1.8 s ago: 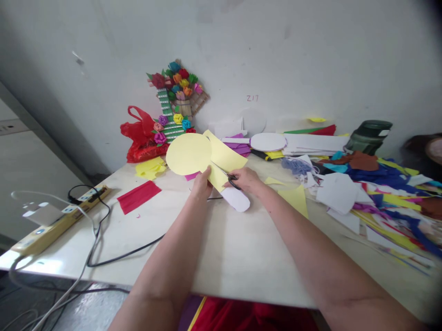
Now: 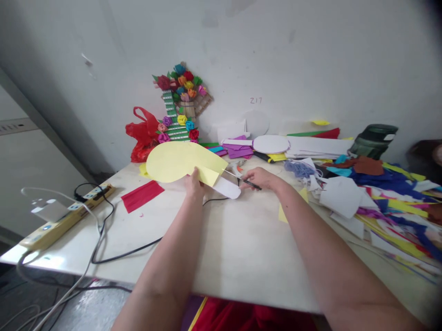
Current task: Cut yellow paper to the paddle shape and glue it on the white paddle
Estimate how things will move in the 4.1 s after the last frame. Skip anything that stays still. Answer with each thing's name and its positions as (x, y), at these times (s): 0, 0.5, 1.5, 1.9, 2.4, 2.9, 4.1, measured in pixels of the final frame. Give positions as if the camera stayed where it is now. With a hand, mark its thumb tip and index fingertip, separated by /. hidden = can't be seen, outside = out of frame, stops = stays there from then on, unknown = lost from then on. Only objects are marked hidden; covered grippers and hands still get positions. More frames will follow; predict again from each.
white paddle with yellow paper face: (191, 168) (205, 165) (216, 168) (216, 168) (202, 165) (198, 164) (195, 165)
left hand: (197, 167)/(194, 165) (212, 168)/(213, 165) (218, 170)/(220, 169) (219, 170)/(221, 167) (205, 165)/(206, 163) (202, 164)/(200, 162) (199, 164)/(197, 161)
right hand: (240, 188)/(241, 185) (245, 182)/(247, 182) (235, 174)/(233, 170) (236, 172)/(236, 172) (243, 183)/(243, 177) (248, 187)/(243, 176) (255, 187)/(255, 183)

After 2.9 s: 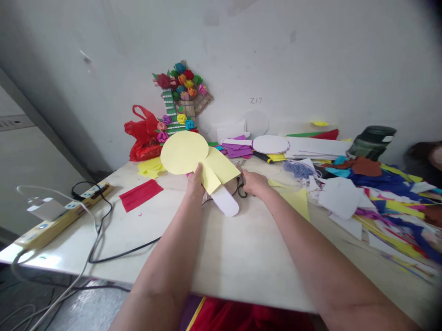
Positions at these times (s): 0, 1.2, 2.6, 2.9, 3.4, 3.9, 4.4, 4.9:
black-handled scissors: (240, 186) (248, 183) (237, 170) (233, 176) (232, 176) (233, 176) (231, 177) (236, 175)
left hand: (202, 164)/(200, 161) (199, 163)/(196, 161) (203, 163)/(202, 161) (204, 163)/(203, 161) (206, 163)/(205, 161) (206, 164)/(206, 162) (208, 163)/(208, 161) (211, 163)/(210, 162)
right hand: (247, 187)/(242, 175) (255, 187)/(254, 183) (231, 172)/(237, 177) (228, 179)/(235, 183) (226, 180)/(235, 183) (225, 182)/(234, 184) (221, 183)/(235, 184) (226, 177)/(241, 182)

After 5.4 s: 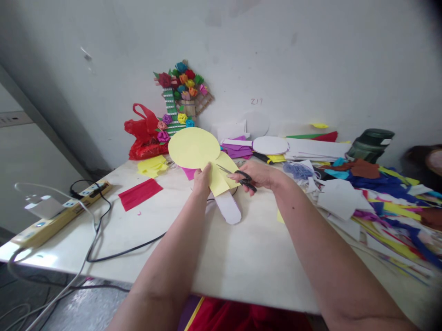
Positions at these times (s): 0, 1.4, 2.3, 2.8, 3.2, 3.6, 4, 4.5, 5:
black-handled scissors: (237, 176) (235, 175) (230, 177) (227, 176) stops
right hand: (227, 177)/(241, 182) (226, 175)/(236, 181) (222, 181)/(232, 182) (224, 184)/(230, 178) stops

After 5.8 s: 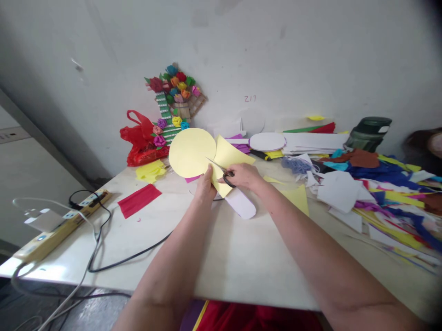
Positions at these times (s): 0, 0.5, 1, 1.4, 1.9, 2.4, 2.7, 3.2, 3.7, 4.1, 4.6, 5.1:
white paddle with yellow paper face: (208, 166) (208, 167) (208, 167) (208, 166) (208, 167) (209, 167) (209, 167) (209, 168) (209, 168) (209, 168) (193, 169) (201, 167)
black-handled scissors: (224, 171) (224, 170) (224, 170) (225, 171) (224, 170) (224, 170) (224, 171) (224, 170) (225, 171) (224, 171) (237, 179) (255, 184)
left hand: (212, 165)/(214, 162) (212, 165)/(214, 161) (212, 165)/(213, 162) (212, 165)/(214, 161) (212, 165)/(214, 162) (214, 166)/(214, 161) (213, 166)/(214, 162) (212, 166)/(213, 162) (214, 166)/(214, 162) (213, 166)/(214, 163) (196, 167)/(195, 166) (206, 167)/(207, 165)
right hand: (219, 179)/(230, 179) (221, 179)/(229, 178) (221, 179)/(228, 177) (222, 179)/(228, 179) (221, 181)/(228, 178) (220, 181)/(229, 178) (221, 180)/(228, 177) (220, 179)/(228, 178) (220, 179)/(228, 179) (221, 179)/(226, 178) (236, 187)/(238, 184) (253, 187)/(257, 186)

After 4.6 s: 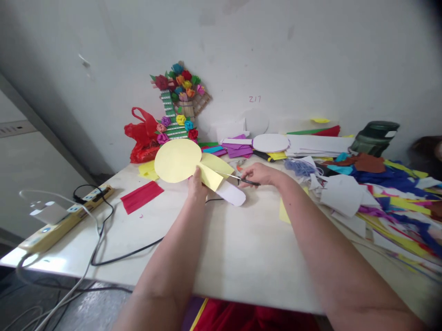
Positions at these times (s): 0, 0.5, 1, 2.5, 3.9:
white paddle with yellow paper face: (196, 168) (204, 166) (215, 168) (218, 169) (204, 166)
black-handled scissors: (241, 179) (258, 185) stops
yellow paper offcut: hidden (231, 166) (246, 171) hidden (287, 170)
left hand: (199, 166)/(197, 164) (209, 166)/(209, 164) (219, 169)/(220, 166) (204, 164)/(225, 168) (198, 164)/(210, 166)
right hand: (239, 187)/(241, 184) (255, 187)/(260, 186) (245, 163)/(244, 162) unknown

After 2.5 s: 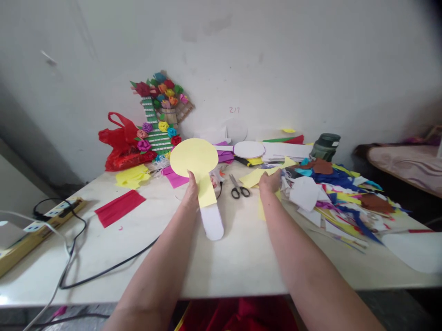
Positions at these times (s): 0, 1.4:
white paddle with yellow paper face: (202, 176) (189, 173)
left hand: (188, 171)/(209, 175) (183, 172)/(195, 173)

